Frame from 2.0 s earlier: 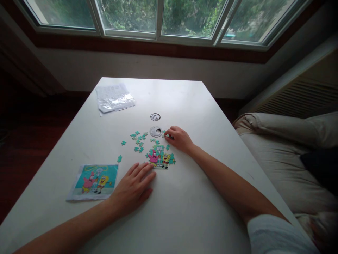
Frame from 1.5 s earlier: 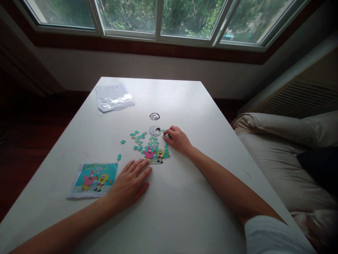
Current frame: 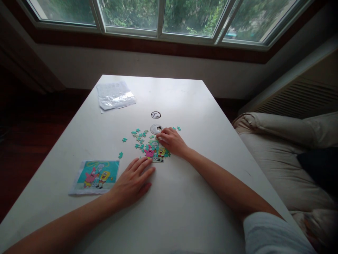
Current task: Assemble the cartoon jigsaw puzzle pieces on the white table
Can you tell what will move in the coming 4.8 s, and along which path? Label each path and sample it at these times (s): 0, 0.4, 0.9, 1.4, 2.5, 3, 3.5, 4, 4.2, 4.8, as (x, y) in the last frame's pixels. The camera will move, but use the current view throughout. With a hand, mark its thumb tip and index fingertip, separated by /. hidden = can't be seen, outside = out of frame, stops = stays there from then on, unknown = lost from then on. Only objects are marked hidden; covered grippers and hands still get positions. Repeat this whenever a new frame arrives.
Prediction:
partly assembled cartoon jigsaw: (156, 152) (156, 153) (153, 155) (155, 159) (156, 157) stops
left hand: (148, 181)/(155, 170) (148, 182)/(156, 171) (146, 180)/(152, 172) (147, 183)/(154, 176) (147, 183)/(154, 177) stops
right hand: (159, 140)/(156, 138) (162, 137)/(161, 139) (179, 127)/(176, 125) (169, 134)/(165, 134) (168, 135)/(163, 136) stops

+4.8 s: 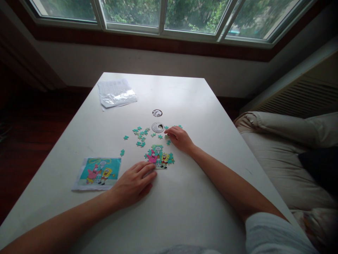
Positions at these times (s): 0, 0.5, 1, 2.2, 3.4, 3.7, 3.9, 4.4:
cartoon reference picture in plastic sleeve: (98, 174) (98, 174) (114, 152) (118, 162) (112, 157) stops
teal jigsaw piece: (123, 152) (123, 152) hidden (125, 144) (127, 139) stops
left hand: (150, 183)/(157, 176) (143, 186)/(150, 170) (145, 172)/(150, 158) (130, 169)/(132, 158) (133, 155)/(134, 148) (139, 161)/(143, 152) (140, 162)/(144, 152) (140, 165)/(147, 155)

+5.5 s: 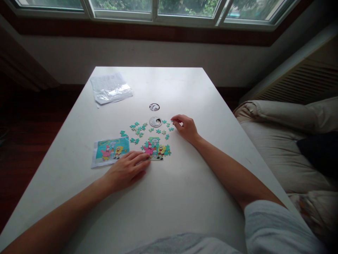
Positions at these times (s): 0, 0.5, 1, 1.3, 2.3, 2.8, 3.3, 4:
cartoon reference picture in plastic sleeve: (111, 152) (111, 152) (111, 152) (109, 154) (107, 164) (108, 162) (109, 158) (109, 158)
left hand: (144, 170)/(151, 164) (143, 171)/(150, 166) (137, 157)/(141, 152) (136, 155)/(139, 152) (138, 158)/(139, 154) stops

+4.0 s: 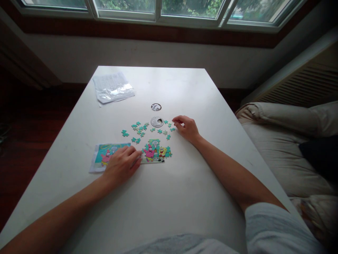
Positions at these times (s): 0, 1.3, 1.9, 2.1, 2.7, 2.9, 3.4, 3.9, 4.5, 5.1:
left hand: (140, 159)/(141, 156) (142, 164)/(149, 157) (143, 165)/(149, 161) (144, 165)/(149, 161) (137, 154)/(141, 147) (134, 150)/(136, 139) (134, 149)/(137, 140) (134, 148)/(136, 140) (130, 145)/(131, 138) (128, 144)/(129, 137)
right hand: (177, 123)/(172, 122) (174, 125)/(170, 122) (167, 131)/(164, 127) (168, 130)/(164, 130) (166, 132)/(163, 133) (166, 132)/(163, 133) (166, 132)/(163, 133) (167, 131)/(164, 132) (168, 130)/(165, 131) (169, 127)/(167, 129)

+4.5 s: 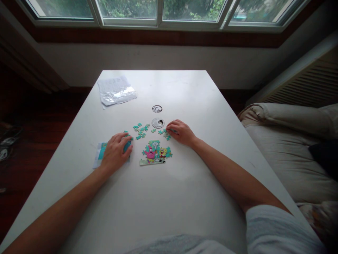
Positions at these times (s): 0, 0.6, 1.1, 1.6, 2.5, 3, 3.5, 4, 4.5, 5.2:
right hand: (168, 131)/(166, 132) (170, 128)/(168, 130) (169, 128)/(168, 130) (169, 128)/(167, 130) (169, 128)/(167, 130) (169, 128)/(167, 130) (172, 127)/(167, 128) stops

